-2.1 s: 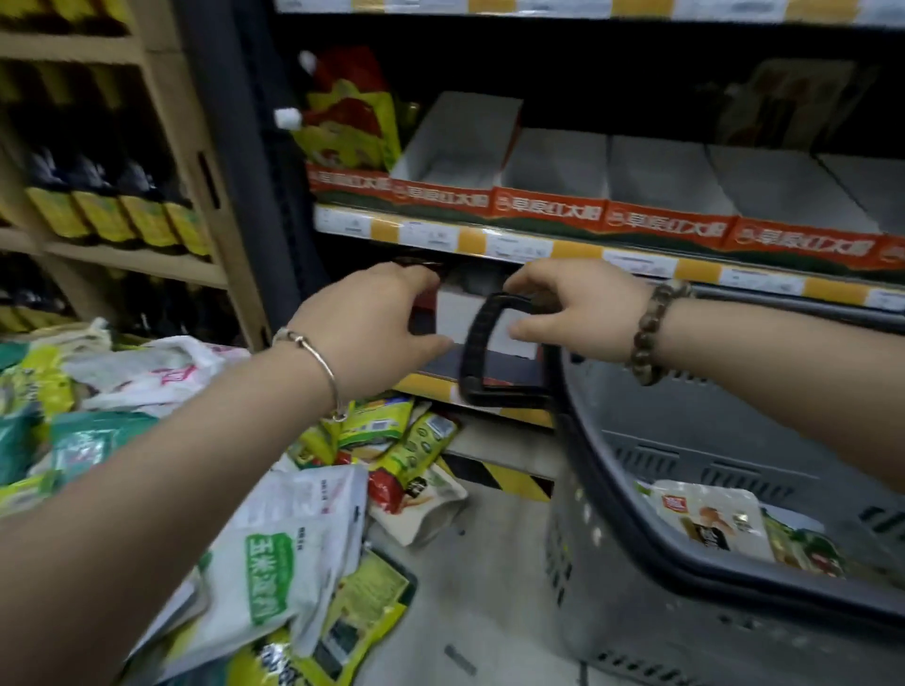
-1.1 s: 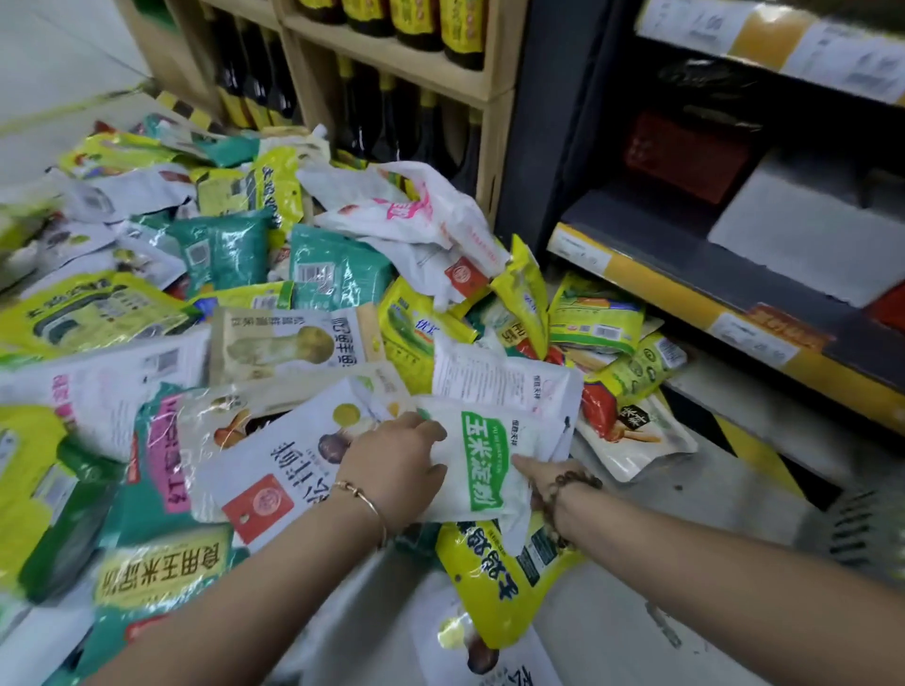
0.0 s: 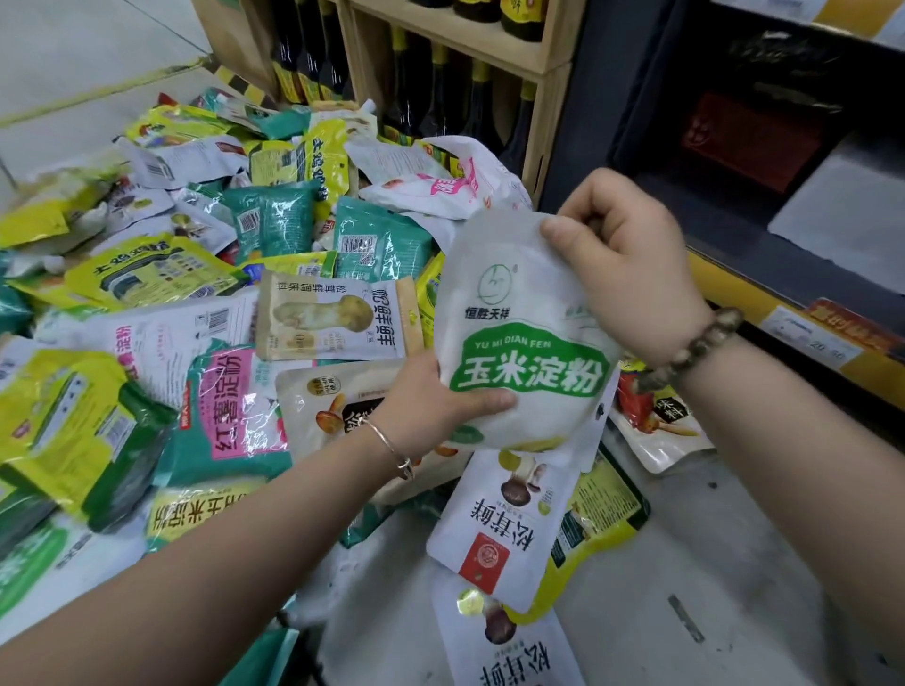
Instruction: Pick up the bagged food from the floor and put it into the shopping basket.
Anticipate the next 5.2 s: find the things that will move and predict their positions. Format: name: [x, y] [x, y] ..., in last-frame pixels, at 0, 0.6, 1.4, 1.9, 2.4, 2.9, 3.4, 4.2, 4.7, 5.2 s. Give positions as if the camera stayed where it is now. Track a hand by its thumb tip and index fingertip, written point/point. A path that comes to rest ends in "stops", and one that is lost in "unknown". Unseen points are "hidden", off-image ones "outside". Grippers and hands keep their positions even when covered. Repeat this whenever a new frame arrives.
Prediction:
white and green corn starch bag: [523, 347] [418, 413] [466, 324] [586, 175] hidden hidden outside outside outside outside
white and pink starch bag: [587, 431] [528, 387] [605, 353] outside hidden hidden outside outside outside outside
left hand: [509, 401]/[505, 368] [417, 411]/[406, 415] [455, 312]/[453, 322] [566, 199]/[569, 177] unknown
right hand: [541, 221]/[560, 236] [503, 375]/[539, 330] [636, 295]/[642, 324] outside unknown

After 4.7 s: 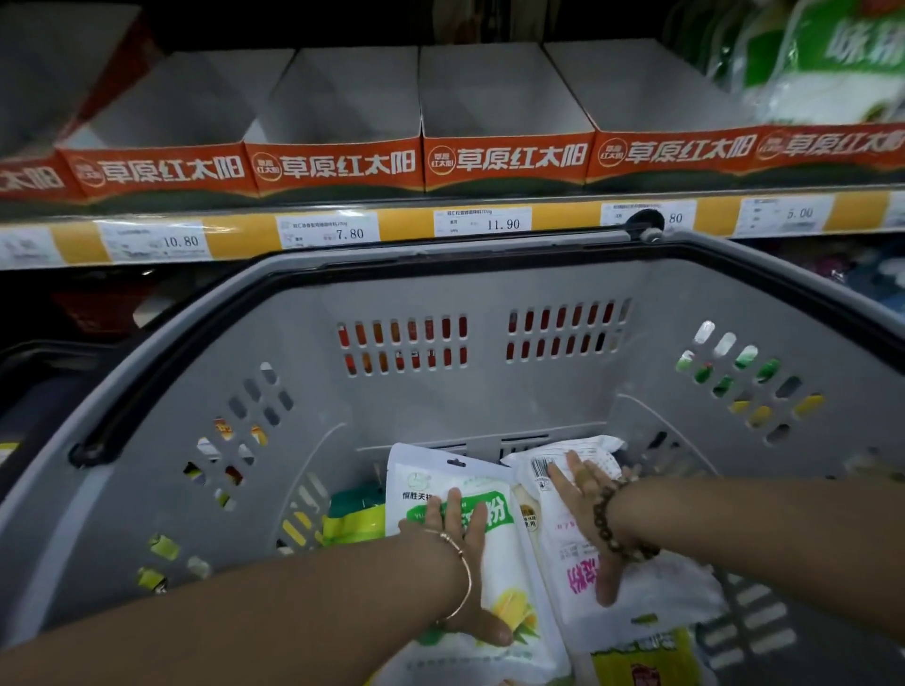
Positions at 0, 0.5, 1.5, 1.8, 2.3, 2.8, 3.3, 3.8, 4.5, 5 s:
white and green corn starch bag: [474, 566] [476, 569] [425, 596] stops
white and pink starch bag: [608, 545] [612, 544] outside stops
left hand: [502, 625]/[485, 492] [494, 613]/[481, 485] outside outside outside outside outside outside outside outside
right hand: [598, 597]/[548, 455] [601, 592]/[548, 454] outside outside outside outside outside outside outside outside

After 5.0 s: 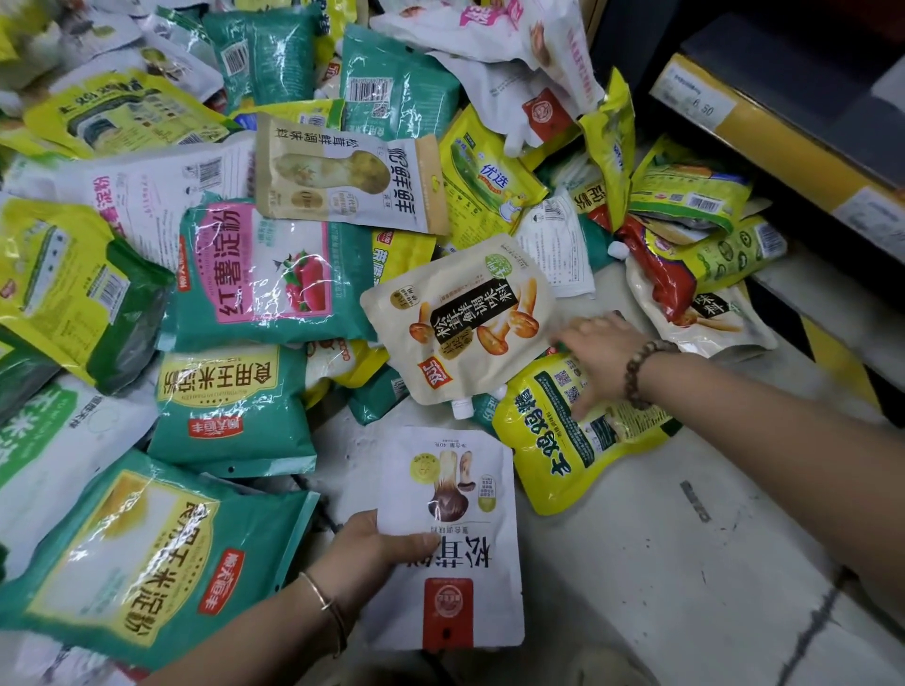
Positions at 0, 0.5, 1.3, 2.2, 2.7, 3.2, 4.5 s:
white matsutake seasoning packet with red label: [448, 535] [473, 505] [583, 121] hidden outside outside outside
white matsutake seasoning packet with red label: [452, 540] [476, 513] hidden hidden outside outside outside
yellow chicken bouillon spout pouch: [583, 421] [655, 467] outside hidden outside outside outside
left hand: [447, 566]/[446, 538] [464, 515]/[468, 504] [542, 172]/[561, 112] unknown
right hand: [562, 417]/[554, 340] [610, 419]/[643, 412] outside unknown

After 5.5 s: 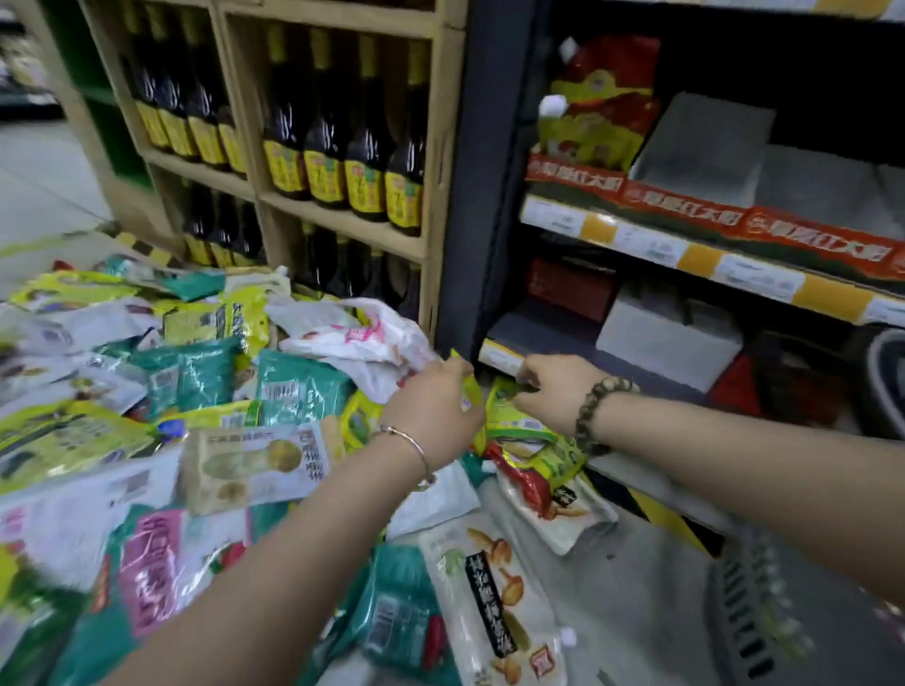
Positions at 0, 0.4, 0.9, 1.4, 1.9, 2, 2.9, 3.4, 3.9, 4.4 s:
cream mushroom seasoning spout pouch: [492, 597] [492, 597] [472, 593] [432, 605] [437, 614] [435, 617] [409, 551] [771, 220] outside [897, 622]
cream mushroom seasoning spout pouch: [563, 509] [563, 509] [563, 509] [563, 509] [566, 499] [566, 498] [503, 486] outside outside outside
left hand: [483, 400]/[473, 360] [443, 536]/[442, 499] [425, 633]/[421, 613] [411, 581]/[413, 576] [417, 581]/[418, 584] [415, 586]/[417, 588] [390, 530]/[393, 525] [640, 273]/[706, 210] outside [868, 576]/[832, 582]
right hand: [513, 388]/[516, 375] [505, 560]/[521, 553] [471, 570]/[486, 563] [450, 568]/[454, 551] [540, 542]/[553, 505] [551, 525]/[556, 499] [521, 468]/[512, 471] outside outside outside

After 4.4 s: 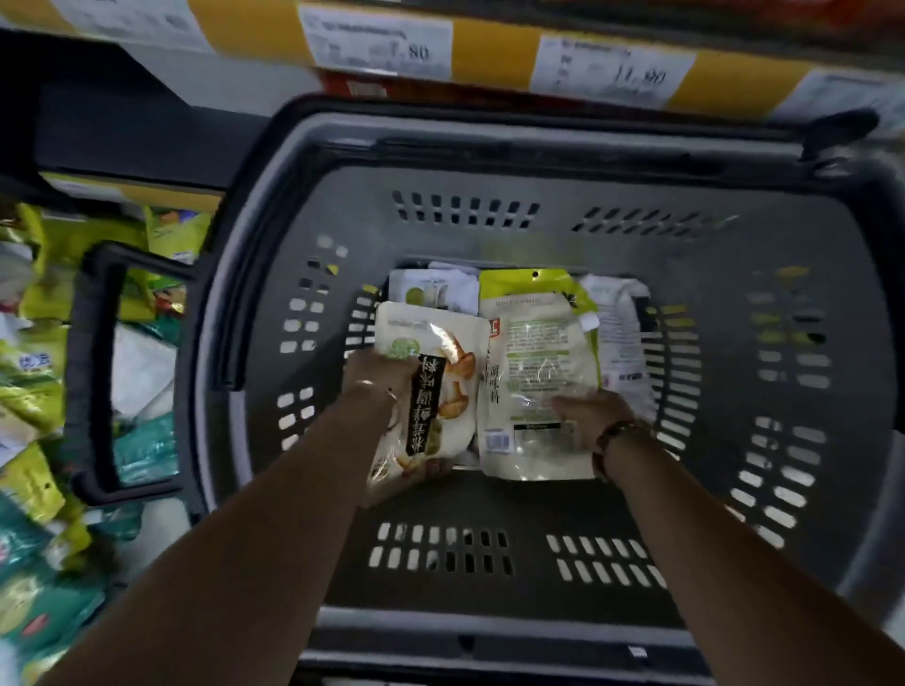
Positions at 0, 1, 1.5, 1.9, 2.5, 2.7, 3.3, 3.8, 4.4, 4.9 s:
cream mushroom seasoning spout pouch: [424, 396] [419, 381] stops
cream mushroom seasoning spout pouch: [537, 385] [531, 394] [532, 334] stops
teal sweet potato starch bag: [146, 450] [146, 450] [146, 450] [146, 450] [146, 450] [146, 450] [177, 460] outside outside outside
left hand: [418, 361]/[402, 367] [428, 402]/[445, 328] [184, 507]/[198, 427] outside outside [3, 605]/[15, 581] [84, 551]/[91, 537] outside outside outside
right hand: [545, 397]/[552, 393] [506, 435]/[515, 334] [324, 465]/[341, 378] outside [79, 496]/[104, 459] [122, 457]/[138, 423] [155, 459]/[169, 424] outside outside outside

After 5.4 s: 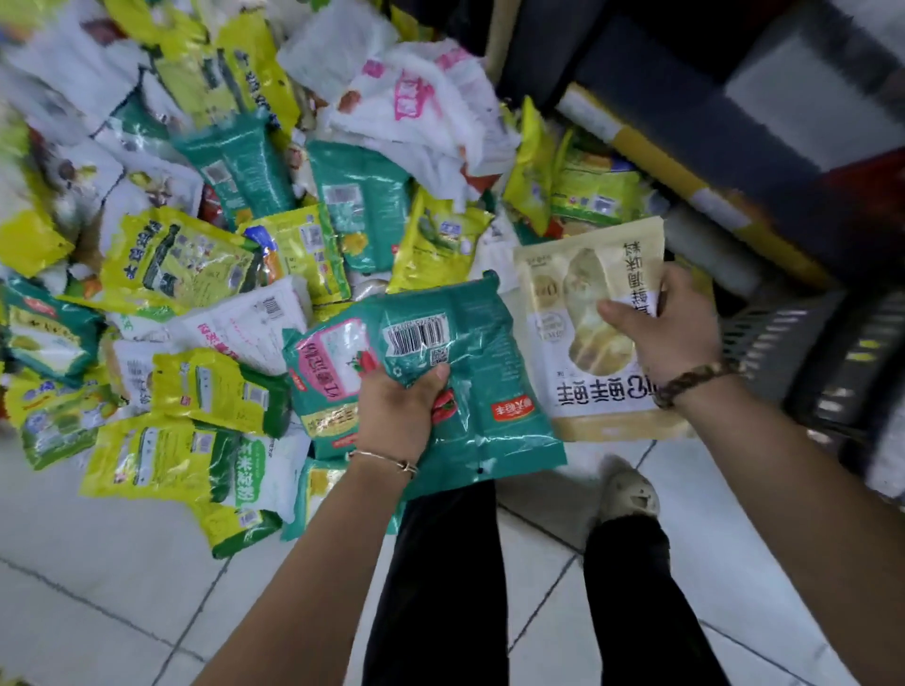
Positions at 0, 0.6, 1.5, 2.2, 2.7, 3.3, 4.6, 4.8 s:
teal sweet potato starch bag: [445, 385] outside [899, 459] [890, 459] [862, 451] outside hidden hidden
tan and white mushroom seasoning packet: [601, 332] outside outside outside outside outside hidden hidden
left hand: [440, 365]/[440, 376] outside [878, 450]/[892, 455] [886, 484]/outside [862, 497]/outside outside [353, 456]/[334, 428] [358, 446]/[340, 432]
right hand: [599, 298]/[625, 273] outside outside outside [870, 455]/[885, 440] outside [402, 379]/[393, 350] [362, 369]/[357, 333]

